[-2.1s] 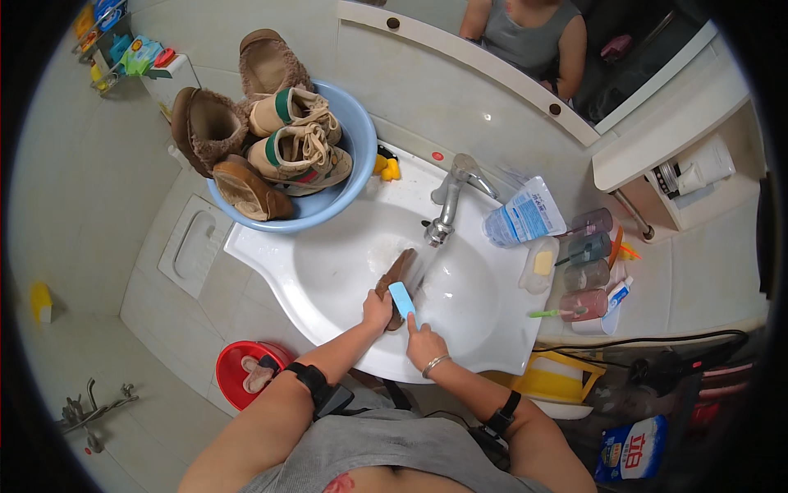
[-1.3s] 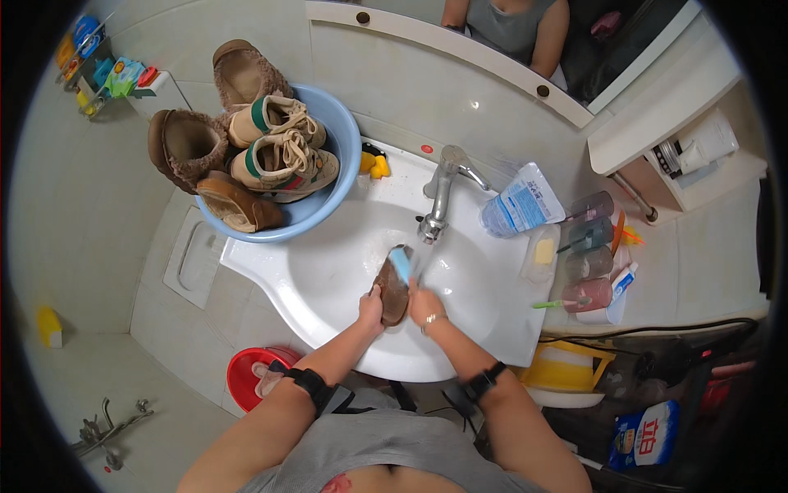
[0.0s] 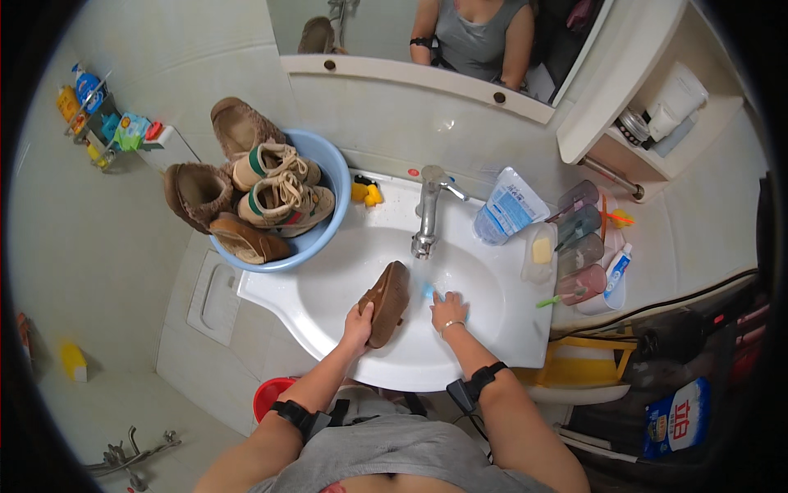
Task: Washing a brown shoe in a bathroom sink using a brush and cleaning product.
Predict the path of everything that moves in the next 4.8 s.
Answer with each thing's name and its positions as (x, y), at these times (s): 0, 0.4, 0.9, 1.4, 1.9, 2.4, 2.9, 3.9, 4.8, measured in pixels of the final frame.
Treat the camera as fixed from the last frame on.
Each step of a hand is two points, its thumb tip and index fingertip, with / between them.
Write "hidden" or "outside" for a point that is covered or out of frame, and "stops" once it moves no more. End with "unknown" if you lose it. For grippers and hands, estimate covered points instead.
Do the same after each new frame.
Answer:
brown buckled shoe: (385, 303) (404, 289) (431, 279) (436, 286) (441, 299) (444, 299) (453, 305) (422, 277) (419, 296)
light blue scrub brush: (430, 292) (400, 263) stops
left hand: (370, 303)/(374, 300) (402, 320)/(398, 309) (418, 266)/(428, 272) (432, 261)/(435, 273) (441, 273)/(432, 272) (424, 276)/(415, 263) (444, 284)/(442, 271) (392, 257)/(394, 274) (405, 269)/(431, 276)
right hand: (434, 306)/(436, 292) (430, 270)/(418, 271) (450, 280)/(454, 264) (442, 278)/(452, 267) (459, 301)/(468, 288) (483, 307)/(464, 298) (491, 309)/(471, 299) (438, 267)/(422, 266) unknown

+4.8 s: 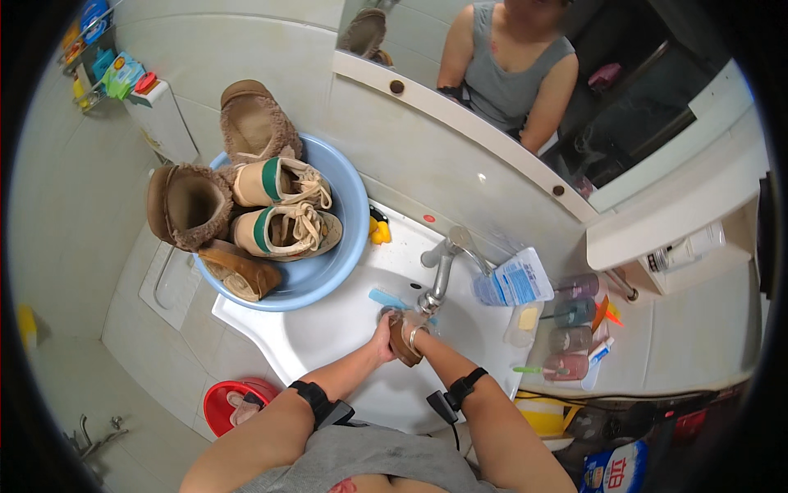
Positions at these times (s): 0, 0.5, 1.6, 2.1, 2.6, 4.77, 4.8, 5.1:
brown buckled shoe: (403, 336) (397, 339) (390, 331) (388, 331) (384, 333) (399, 343) (398, 343) (406, 341)
left hand: (393, 309)/(417, 318) (389, 309)/(414, 318) (383, 304)/(401, 309) (380, 307)/(395, 311) (383, 308)/(403, 310) (391, 315)/(415, 325) (391, 315)/(415, 325) (400, 311)/(422, 319)

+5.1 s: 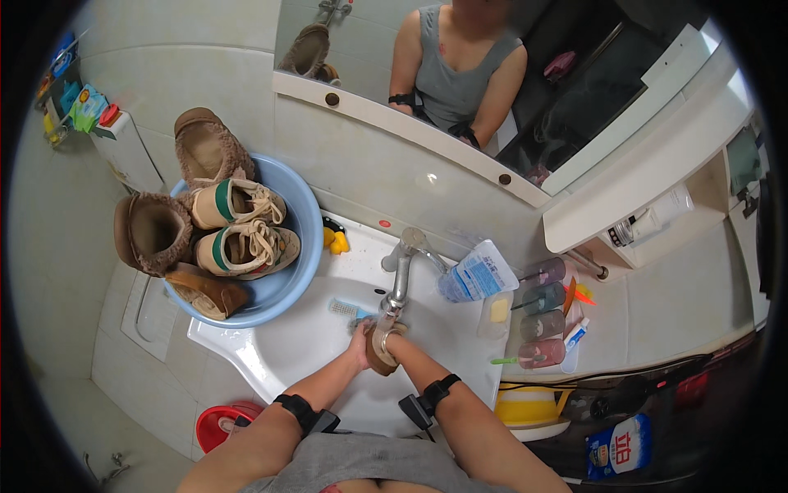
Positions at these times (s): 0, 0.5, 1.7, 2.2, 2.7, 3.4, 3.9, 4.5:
brown buckled shoe: (380, 348) (374, 345) (348, 300) (344, 307) (376, 328) (397, 333) (396, 335) (386, 335)
left hand: (370, 319)/(393, 325) (364, 323)/(388, 326) (342, 313)/(350, 308) (339, 318)/(347, 312) (353, 304)/(363, 306) (383, 314)/(381, 321) (383, 311)/(373, 312) (386, 319)/(372, 316)
right hand: (369, 325)/(368, 321) (361, 323)/(362, 318) (368, 328)/(368, 327) (370, 325)/(375, 328) (408, 329)/(411, 336) (427, 323)/(430, 327) (428, 328)/(421, 336) (416, 324)/(408, 333)

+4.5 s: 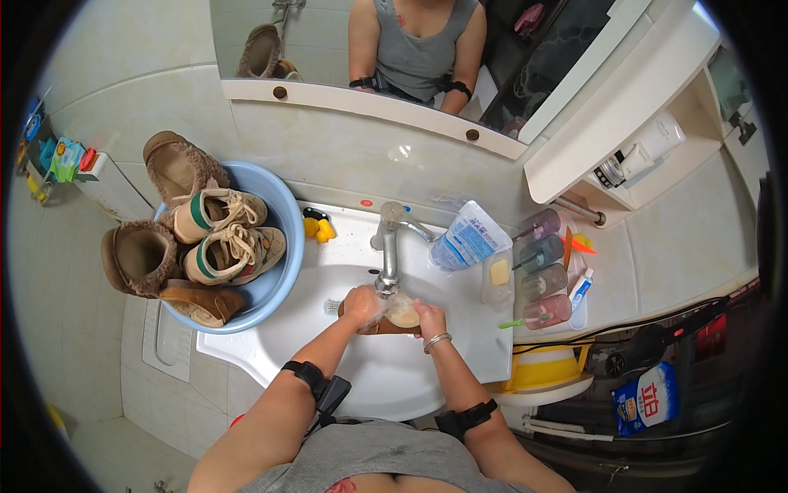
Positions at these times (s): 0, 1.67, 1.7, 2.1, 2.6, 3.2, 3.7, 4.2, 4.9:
brown buckled shoe: (389, 316) (380, 309) (379, 312) (385, 327) (393, 327) (377, 328) (384, 335) (364, 313) (350, 293)
left hand: (387, 299)/(373, 298) (354, 298)/(385, 295) (353, 299)/(383, 296) (360, 304)/(397, 306) (373, 299)/(404, 304) (362, 304)/(387, 309) (388, 315)/(395, 311) (357, 304)/(366, 303) (350, 304)/(365, 302)
right hand: (417, 299)/(411, 310) (408, 310)/(410, 312) (407, 313)/(415, 311) (375, 324)/(380, 324) (375, 317)/(373, 307) (356, 308)/(360, 306) (415, 333)/(414, 331) (384, 324)/(400, 313) (378, 309)/(383, 303)

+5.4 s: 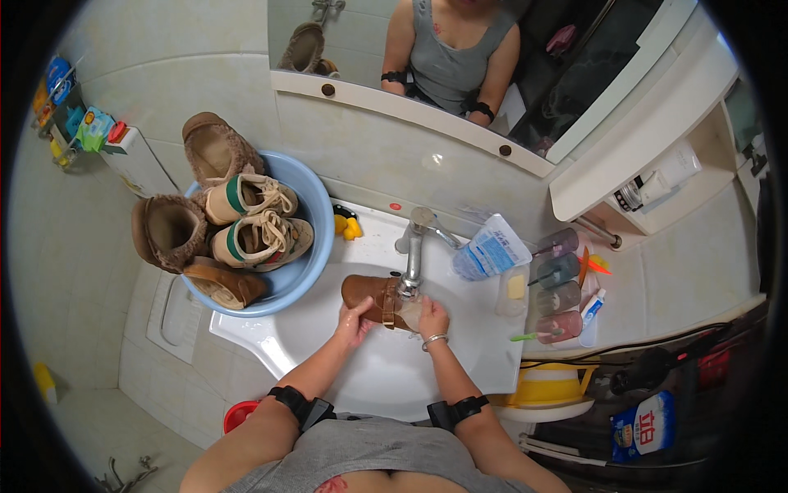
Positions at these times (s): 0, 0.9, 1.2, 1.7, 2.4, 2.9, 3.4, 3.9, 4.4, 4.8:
brown buckled shoe: (380, 302) (393, 325) (408, 324) (402, 321) (405, 331) (409, 332) (398, 333) (403, 332) stops
left hand: (370, 298)/(372, 292) (372, 284)/(382, 292) (399, 292)/(399, 295) (382, 282)/(396, 290) (400, 301)/(387, 297) (404, 293)/(396, 305) (389, 292)/(380, 286) (391, 284)/(380, 286) (400, 308)/(387, 292) (394, 299)/(386, 299)
right hand: (425, 298)/(423, 306) (406, 327)/(415, 321) (407, 346)/(429, 326) (391, 353)/(418, 321) (402, 364)/(410, 330) (407, 364)/(416, 326) (417, 339)/(398, 332) (429, 342)/(402, 340) (432, 343)/(409, 336) (431, 347)/(409, 340)

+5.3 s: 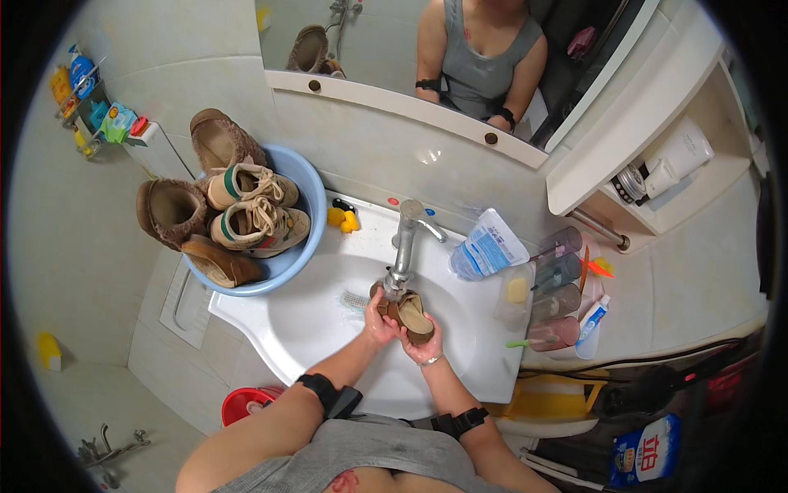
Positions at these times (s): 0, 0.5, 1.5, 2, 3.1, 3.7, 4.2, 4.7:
brown buckled shoe: (405, 312) (390, 324) (387, 322) (388, 324) (387, 315) (380, 309) (381, 310) (393, 311)
left hand: (378, 289)/(405, 291) (369, 291)/(407, 303) (369, 296)/(399, 304) (372, 297)/(401, 307) (372, 293)/(396, 294) (366, 288)/(387, 287) (365, 288)/(389, 287) (373, 292)/(397, 292)
right hand: (426, 313)/(399, 307) (394, 306)/(400, 293) (381, 305)/(381, 308) (372, 302)/(372, 304) (372, 301)/(371, 304) (379, 317)/(377, 314) (390, 330)/(384, 325) (382, 298)/(384, 295)

